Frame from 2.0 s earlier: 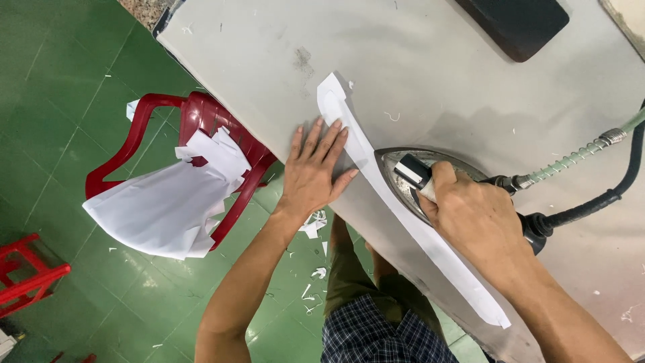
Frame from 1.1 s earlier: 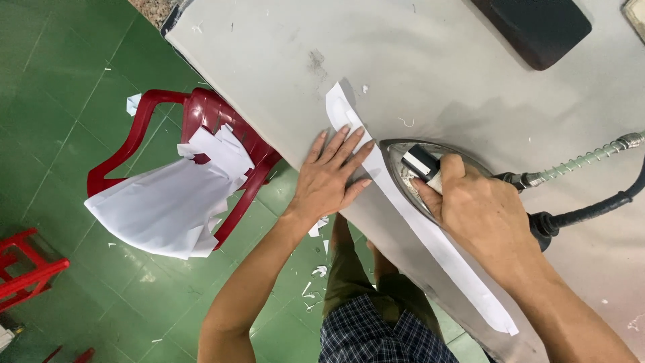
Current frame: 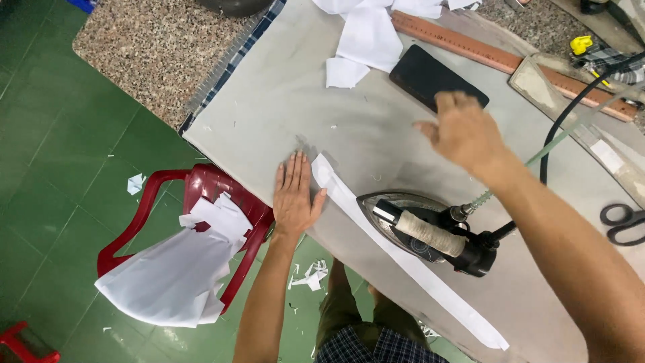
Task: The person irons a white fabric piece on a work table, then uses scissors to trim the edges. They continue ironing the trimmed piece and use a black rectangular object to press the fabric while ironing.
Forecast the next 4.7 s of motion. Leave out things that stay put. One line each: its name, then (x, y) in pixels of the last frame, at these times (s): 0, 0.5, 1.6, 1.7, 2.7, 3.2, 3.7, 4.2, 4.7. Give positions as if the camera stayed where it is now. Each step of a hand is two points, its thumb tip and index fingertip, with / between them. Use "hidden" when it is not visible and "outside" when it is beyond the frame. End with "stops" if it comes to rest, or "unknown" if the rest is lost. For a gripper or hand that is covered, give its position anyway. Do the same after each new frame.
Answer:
steam iron: (425, 231) (425, 231) (425, 231) (424, 230) (426, 228) (426, 228) (424, 222) (418, 219) (414, 215)
black rectangular block: (436, 83) (443, 73) (480, 315) stops
long white fabric strip: (400, 256) (400, 256) (400, 256) (400, 256) (394, 251) (395, 251) (393, 248) stops
left hand: (326, 188)/(306, 157) (324, 187)/(302, 156) (338, 216)/(327, 184) (338, 215)/(329, 184) (351, 217)/(338, 183) (343, 209)/(338, 187) (356, 221)/(353, 196) (349, 212)/(346, 191) (346, 212)/(343, 188)
right hand: (416, 134)/(440, 110) (440, 109)/(472, 57) (423, 274)/(429, 260) (411, 257)/(417, 237) (397, 233)/(404, 206) (398, 231)/(404, 206) (394, 221)/(409, 199) (389, 220)/(399, 203) (386, 211)/(401, 197)

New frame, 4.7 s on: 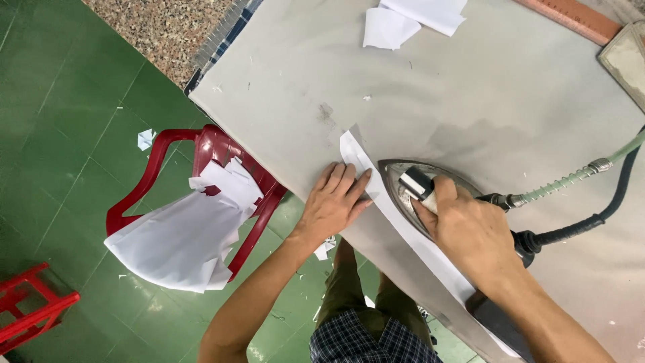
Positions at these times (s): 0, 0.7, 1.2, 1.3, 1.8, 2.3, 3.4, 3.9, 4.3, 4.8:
steam iron: (450, 210) (447, 206) (465, 230) (462, 227) (448, 205) (444, 197) (442, 198) (440, 196) (442, 193) (428, 180)
left hand: (371, 200)/(370, 171) (373, 202)/(372, 175) (377, 209)/(375, 174) (377, 209)/(374, 174) (376, 206)/(373, 175) (369, 194)/(367, 167) (365, 192)/(365, 168) (365, 190)/(364, 167) (358, 169)/(359, 142) (356, 183)/(357, 149)
right hand: (421, 206)/(440, 190) (417, 210)/(431, 191) (424, 237)/(449, 207) (423, 228)/(451, 201) (410, 205)/(433, 186) (404, 197)/(430, 179) (406, 196)/(427, 167) (403, 194)/(427, 178) (403, 193)/(427, 176) (390, 167)/(418, 155)

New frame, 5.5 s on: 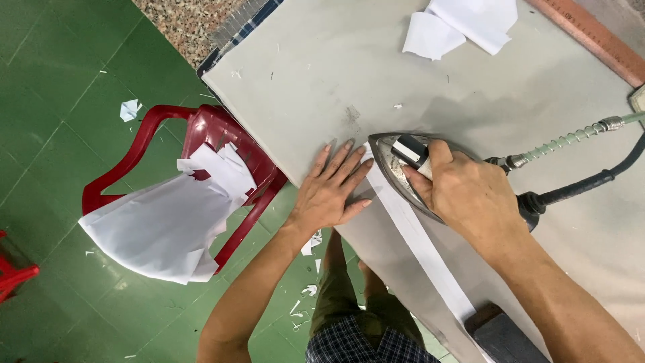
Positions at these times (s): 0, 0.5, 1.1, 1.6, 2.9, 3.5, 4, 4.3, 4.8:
steam iron: (450, 182) (435, 172) (424, 176) (423, 174) (428, 172) (418, 174) (422, 172) stops
black rectangular block: (506, 340) (506, 340) (506, 340) (497, 333) (360, 83) (487, 102) (461, 82) (399, 44) (376, 75)
long white fabric strip: (425, 252) (424, 250) (433, 267) stops
left hand: (373, 200)/(374, 161) (372, 199)/(361, 163) (468, 270)/(441, 242) (475, 357)/(524, 329) (363, 120)/(372, 72) (458, 123)/(510, 114) (434, 105)/(487, 90) (378, 75)/(429, 51) (360, 103)/(400, 77)
right hand: (411, 175)/(441, 157) (396, 170)/(423, 153) (383, 162)/(412, 153) (381, 153)/(417, 149) (381, 169)/(408, 158) (369, 172)/(389, 152) (368, 171)/(393, 156) (371, 169)/(396, 157) (374, 169)/(398, 162)

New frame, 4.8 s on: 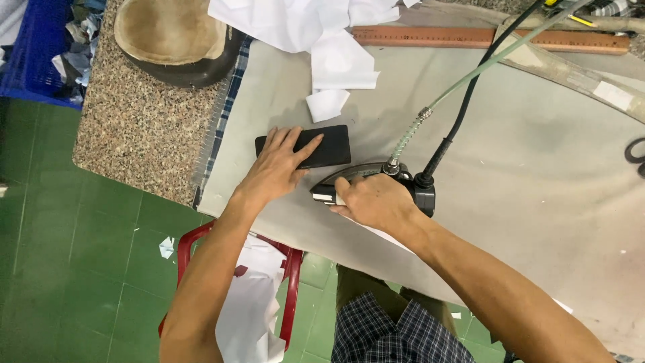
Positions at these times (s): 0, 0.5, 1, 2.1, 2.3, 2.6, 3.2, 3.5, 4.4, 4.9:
steam iron: (375, 191) (525, 240) (577, 233) (493, 244) (493, 245) (487, 242) (481, 240) (472, 235) (451, 222) (433, 214)
black rectangular block: (303, 149) (385, 209) (375, 186) (383, 143) stops
long white fabric strip: (403, 245) (403, 245) (403, 245) (411, 231) (415, 233) (422, 237) (425, 236) (427, 236) (438, 237) (443, 236)
left hand: (306, 170)/(321, 140) (365, 223)/(406, 201) (359, 201)/(393, 172) (437, 267)/(430, 248) (435, 266)/(426, 246) (433, 268)/(426, 246) (415, 255)/(403, 234) (414, 255)/(403, 235) (401, 248)/(388, 228) (376, 230)/(361, 211)
right hand: (337, 211)/(353, 195) (485, 261)/(499, 241) (596, 276)/(601, 236) (464, 248)/(463, 215) (460, 251)/(465, 220) (452, 252)/(460, 222) (446, 249)/(455, 220) (439, 245)/(446, 218) (419, 231)/(429, 204) (398, 221)/(412, 195)

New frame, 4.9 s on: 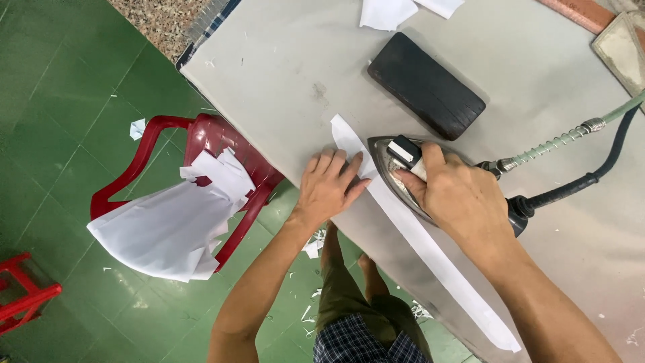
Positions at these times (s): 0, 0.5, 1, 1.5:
steam iron: (444, 186) (435, 176) (427, 167) (422, 161)
left hand: (369, 181)/(362, 154) (363, 171)/(354, 145) (360, 169)/(351, 144) (354, 157)/(342, 133)
right hand: (402, 176)/(430, 156) (393, 170)/(420, 149) (384, 159)/(414, 138) (378, 151)/(411, 127)

